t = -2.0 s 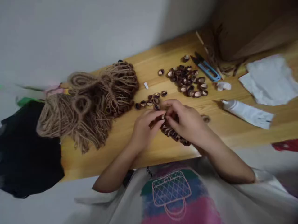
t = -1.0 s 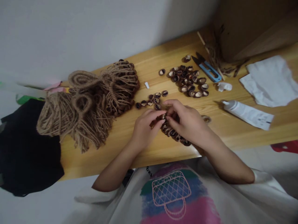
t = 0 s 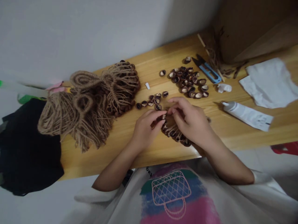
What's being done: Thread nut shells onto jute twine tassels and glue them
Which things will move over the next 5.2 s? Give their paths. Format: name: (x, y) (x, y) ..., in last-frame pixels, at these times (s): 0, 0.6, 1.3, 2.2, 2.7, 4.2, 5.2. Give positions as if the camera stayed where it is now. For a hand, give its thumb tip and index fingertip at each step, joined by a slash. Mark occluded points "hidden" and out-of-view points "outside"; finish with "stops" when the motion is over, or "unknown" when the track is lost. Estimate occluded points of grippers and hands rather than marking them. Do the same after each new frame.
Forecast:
jute twine tassel with nut shells: (176, 132) (177, 130) (180, 129) (180, 128) (180, 128) (181, 129) (183, 129)
left hand: (162, 121)/(167, 113) (163, 121)/(166, 114) (168, 112)/(169, 115) (171, 109)/(168, 111) (169, 113)/(168, 114) (171, 113)/(167, 117) (171, 117)/(172, 120)
right hand: (175, 111)/(168, 102) (177, 112)/(170, 104) (182, 107)/(176, 97) (182, 106)/(175, 97) (182, 106)/(175, 98) (181, 107)/(174, 99) (205, 122)/(200, 113)

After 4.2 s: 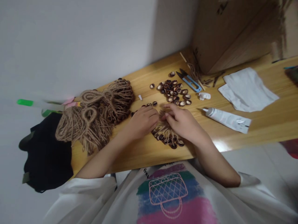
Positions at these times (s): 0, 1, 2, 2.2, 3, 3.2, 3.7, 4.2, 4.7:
left hand: (158, 120)/(156, 123) (159, 123)/(160, 125) (154, 122)/(156, 124) (154, 122)/(156, 123) (155, 122)/(156, 121) (155, 122)/(156, 122) (154, 122)/(155, 123) (155, 122)/(155, 123) (145, 118)/(146, 115)
right hand: (167, 114)/(162, 107) (182, 127)/(179, 119) (164, 116)/(157, 106) (159, 120)/(154, 110) (159, 121)/(154, 112) (159, 122)/(154, 113) (160, 119)/(156, 107) (159, 123)/(155, 112) (160, 122)/(155, 112)

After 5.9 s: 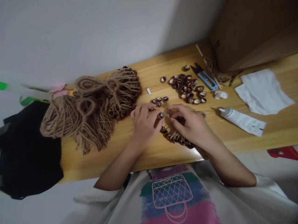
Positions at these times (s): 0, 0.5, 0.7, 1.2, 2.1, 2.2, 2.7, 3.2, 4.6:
brown nut shell: (161, 115) (162, 116) (163, 117) (163, 116) (164, 118) (165, 118) (166, 120) (167, 121) (168, 122)
left hand: (159, 117)/(160, 113) (162, 118)/(163, 113) (162, 119)/(165, 113) (163, 120)/(167, 112) (163, 122)/(167, 116) (163, 122)/(167, 116) (164, 122)/(169, 117) (165, 124)/(169, 118) (167, 125)/(171, 119)

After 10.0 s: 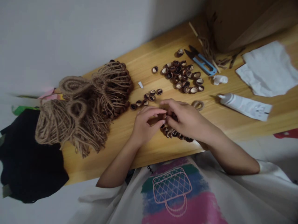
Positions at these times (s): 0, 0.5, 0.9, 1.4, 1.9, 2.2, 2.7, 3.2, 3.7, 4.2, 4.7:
right hand: (168, 116)/(160, 104) (169, 113)/(160, 106) (170, 110)/(162, 107) (170, 105)/(165, 106) (171, 103)/(166, 104) (169, 109)/(165, 104) (169, 117)/(162, 106) stops

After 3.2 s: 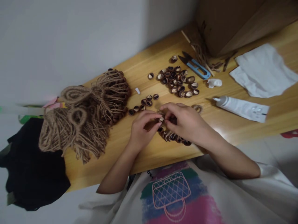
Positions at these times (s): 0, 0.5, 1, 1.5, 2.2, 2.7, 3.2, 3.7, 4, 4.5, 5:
jute twine tassel with nut shells: (175, 135) (175, 135) (175, 135) (175, 136) (175, 135) (175, 133) (174, 132) (175, 131) (175, 130) (176, 128) (177, 128)
left hand: (160, 122)/(162, 118) (163, 123)/(163, 119) (163, 123)/(165, 119) (163, 124)/(167, 120) (163, 124)/(166, 121) (160, 124)/(163, 118) (162, 124)/(164, 118) (167, 127)/(166, 120) (166, 125)/(165, 118) (166, 114)/(168, 114) (167, 114)/(169, 114)
right hand: (167, 121)/(159, 110) (168, 120)/(159, 109) (167, 120)/(159, 109) (167, 121)/(159, 110) (167, 121)/(159, 110) (171, 116)/(162, 108) (170, 116)/(164, 109) (170, 116)/(166, 107) (172, 114)/(167, 104) (171, 115)/(168, 100) (172, 115)/(170, 102)

